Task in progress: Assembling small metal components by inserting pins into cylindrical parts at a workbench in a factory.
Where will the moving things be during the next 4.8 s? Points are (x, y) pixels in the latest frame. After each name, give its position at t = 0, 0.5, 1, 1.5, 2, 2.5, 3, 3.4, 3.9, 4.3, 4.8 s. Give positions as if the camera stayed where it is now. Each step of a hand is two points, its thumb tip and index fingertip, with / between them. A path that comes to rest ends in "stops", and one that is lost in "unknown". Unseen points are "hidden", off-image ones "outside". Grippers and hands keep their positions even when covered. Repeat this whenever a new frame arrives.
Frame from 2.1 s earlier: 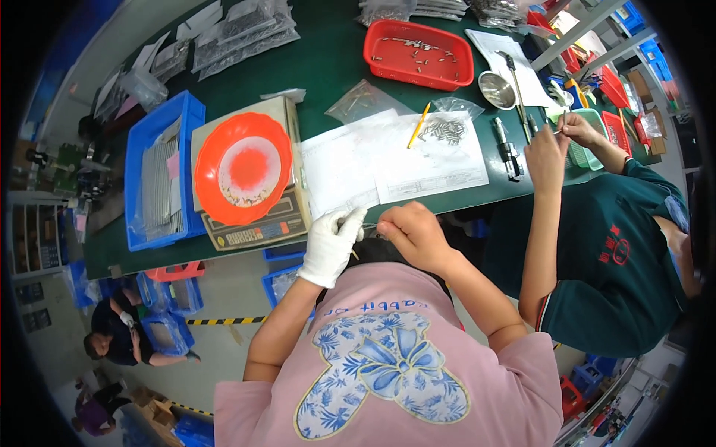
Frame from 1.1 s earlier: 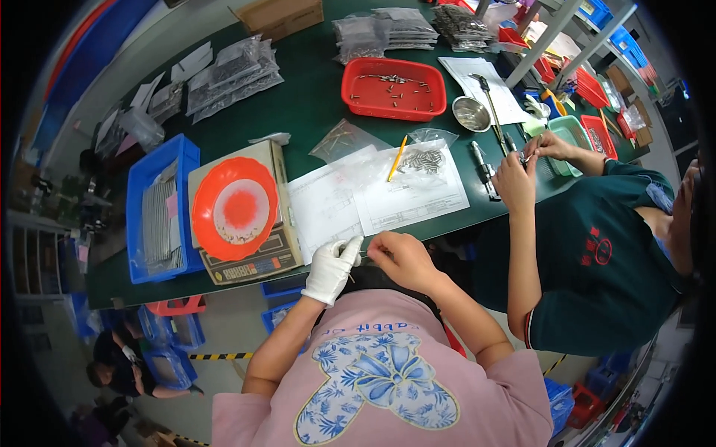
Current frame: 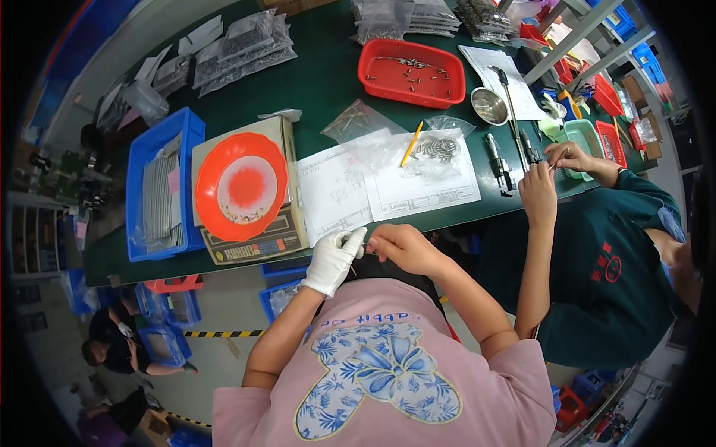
T-handle tap tool with thin brass pin: (352, 268) (353, 227) (342, 231) (332, 235) (306, 254) (297, 246) (299, 238) (302, 229) (337, 232) stops
small dark thread gauge: (369, 246) (372, 206) (333, 180) stops
small cylindrical metal part: (362, 245) (364, 203) hidden hidden hidden hidden hidden hidden hidden hidden hidden
small cylindrical metal part: hidden hidden hidden hidden hidden (405, 156) (398, 170) (389, 189) (374, 220) (374, 229) (377, 234)
left hand: (362, 231)/(359, 252) (358, 195)/(362, 210) (387, 79)/(389, 83) (343, 237)/(342, 238) (312, 252)/(310, 252) (306, 245)/(303, 245) (336, 235)/(336, 236) (303, 225)/(301, 221) (340, 230)/(343, 226) (340, 233)/(343, 227) (343, 237)/(347, 230)
right hand: (373, 249)/(376, 246) (364, 212)/(370, 206) (403, 243)/(405, 236) (425, 177)/(424, 170) (411, 160)/(414, 156) (405, 158)/(408, 155) (423, 159)/(429, 157) (422, 170)/(418, 166) (379, 222)/(373, 216) (376, 234)/(377, 223) (380, 237)/(383, 231)

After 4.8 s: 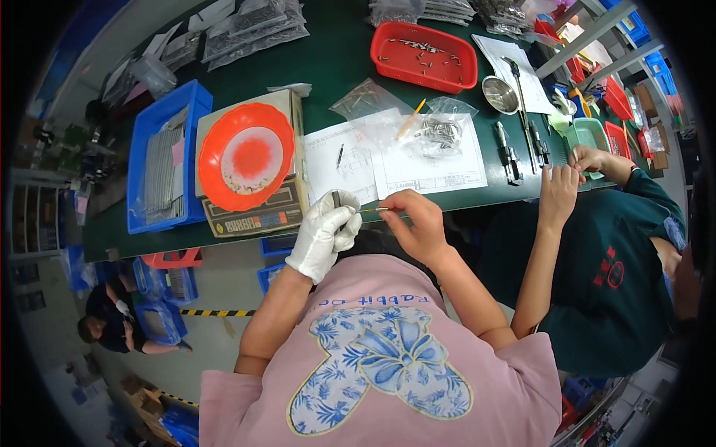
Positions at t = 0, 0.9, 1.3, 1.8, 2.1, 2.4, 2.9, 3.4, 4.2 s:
T-handle tap tool with thin brass pin: (346, 209) (354, 211) (349, 211) (362, 196) (390, 198) (395, 210) (395, 194) (396, 202) (400, 216)
small cylindrical metal part: (383, 209) (390, 214) (384, 217) hidden hidden hidden (427, 223) (423, 224) (415, 226)
left hand: (348, 210)/(352, 203) (356, 212)/(362, 207) (354, 212)/(358, 209) (370, 197)/(367, 186) (394, 200)/(393, 198) (410, 231)/(412, 218) (406, 208)/(403, 207) (409, 190)/(397, 203) (400, 200)/(402, 204)
right hand: (385, 213)/(389, 206) (395, 217)/(398, 212) (387, 221)/(392, 217) (401, 221)/(403, 225) (424, 224)/(416, 235) (432, 215)/(414, 240) (424, 236)/(426, 236) (422, 236)/(433, 239) (422, 225)/(420, 244)

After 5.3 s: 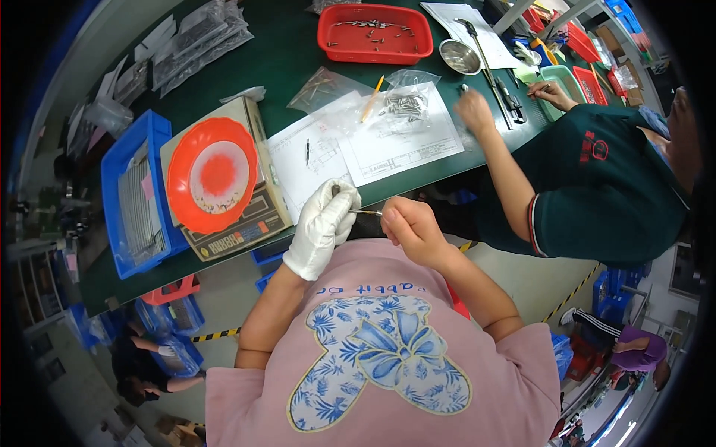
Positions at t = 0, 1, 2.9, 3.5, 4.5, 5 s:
T-handle tap tool with thin brass pin: (356, 210) (346, 213) (348, 210) (347, 211) (353, 229) (350, 228)
small cylindrical metal part: (379, 213) (382, 219) (385, 213) (383, 215) (375, 232) (373, 230)
left hand: (347, 191)/(352, 201) (373, 216)/(372, 209) (350, 195)/(355, 203) (349, 197)/(355, 207) (352, 209)/(356, 213) (347, 206)/(353, 213)
right hand: (384, 224)/(388, 228) (388, 209)/(393, 242) (391, 214)/(394, 208) (388, 217)/(392, 209) (376, 237)/(382, 244) (372, 239)/(380, 234)

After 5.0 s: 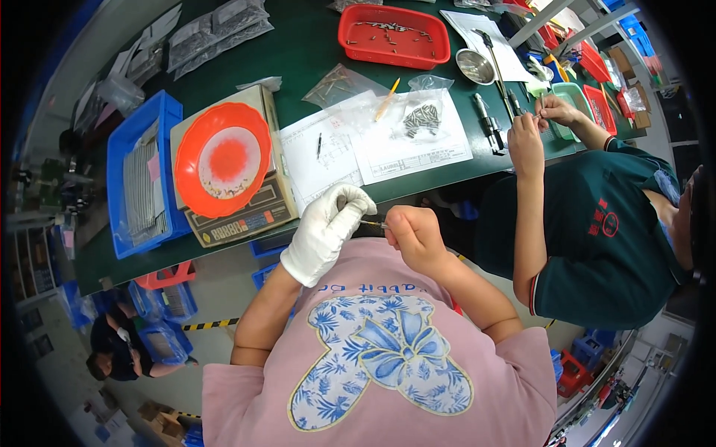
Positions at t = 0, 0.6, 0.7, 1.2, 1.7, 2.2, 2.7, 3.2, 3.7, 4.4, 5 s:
T-handle tap tool with thin brass pin: (362, 221) (361, 211) (363, 208) (350, 201) (339, 194) (332, 195) (319, 202) (334, 212) (342, 211) (323, 208) (324, 210)
small cylindrical metal part: (384, 226) (389, 213) (390, 211) hidden hidden hidden hidden hidden hidden hidden hidden
left hand: (362, 200)/(367, 208) (354, 197)/(368, 197) (352, 197)/(366, 203) (361, 204)/(374, 186) (354, 194)/(358, 217) (324, 199)/(333, 187) (324, 219)/(327, 197) (337, 217)/(340, 197) (325, 218)/(333, 204) (332, 225)/(336, 206) (308, 202)/(310, 181)
right hand: (383, 235)/(390, 231) (393, 208)/(403, 228) (396, 204)/(403, 223) (396, 206)/(405, 217) (379, 198)/(383, 197) (362, 180)/(377, 184) (360, 202)/(375, 206) (365, 208)/(376, 214) (364, 204)/(375, 214) stops

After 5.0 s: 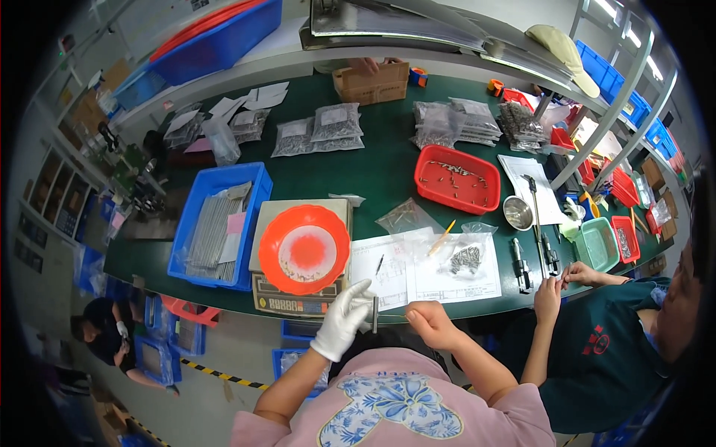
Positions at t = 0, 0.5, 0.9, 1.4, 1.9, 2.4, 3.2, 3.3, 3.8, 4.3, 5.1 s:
T-handle tap tool with thin brass pin: (376, 315) (380, 306) (389, 310) (380, 302) (383, 310) (374, 323) (373, 322) (376, 323) (374, 324) (388, 331) (386, 317)
small cylindrical metal part: hidden hidden (409, 305) (411, 304) (405, 309) (399, 317) (397, 328) (397, 332) (396, 334) (401, 330) (410, 325)
left hand: (367, 305)/(372, 290) (384, 314)/(388, 298) (382, 314)/(390, 295) (369, 307)/(365, 284) (375, 319)/(385, 307) (364, 317)/(380, 311) (377, 321)/(377, 326) (381, 323)/(379, 329) (380, 325)/(378, 330) (384, 330)/(388, 325) (394, 324)/(396, 328)
right hand: (407, 315)/(415, 324) (414, 304)/(422, 318) (415, 302)/(422, 317) (415, 300)/(423, 317) (410, 305)/(420, 319) (403, 312)/(410, 328) (402, 334)/(411, 330) (400, 338)/(408, 332) (396, 338)/(404, 335) (396, 334)/(402, 339) (414, 325)/(419, 328)

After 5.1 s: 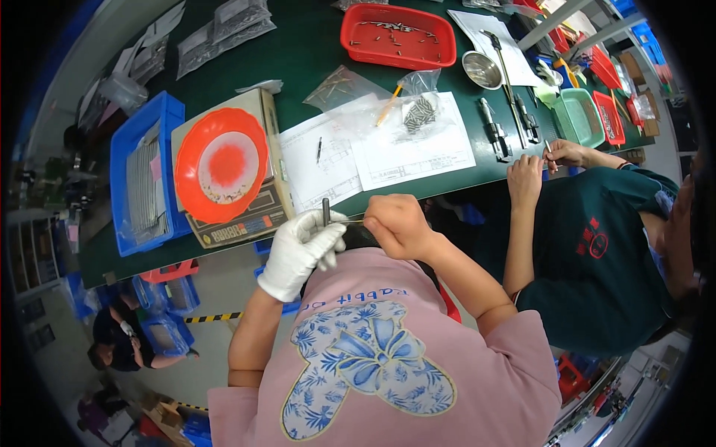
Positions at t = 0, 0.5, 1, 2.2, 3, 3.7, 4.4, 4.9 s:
T-handle tap tool with thin brass pin: (330, 218) (333, 216) (344, 205) (340, 194) (337, 188) (341, 190) (332, 207) (325, 210)
small cylindrical metal part: (362, 221) hidden hidden hidden hidden hidden (355, 198) (357, 198)
left hand: (340, 226)/(347, 228) (321, 206)/(331, 205) (343, 211)/(344, 198) (337, 195)/(332, 179) (334, 180)/(343, 183) (334, 183)/(346, 186) (330, 197)/(344, 211) (326, 200)/(339, 214)
right hand: (367, 221)/(375, 222) (368, 210)/(376, 217) (374, 193)/(378, 212) (376, 162)/(387, 181) (362, 180)/(366, 179) (364, 179)/(367, 187) (356, 191)/(362, 198) (360, 198)/(363, 200)

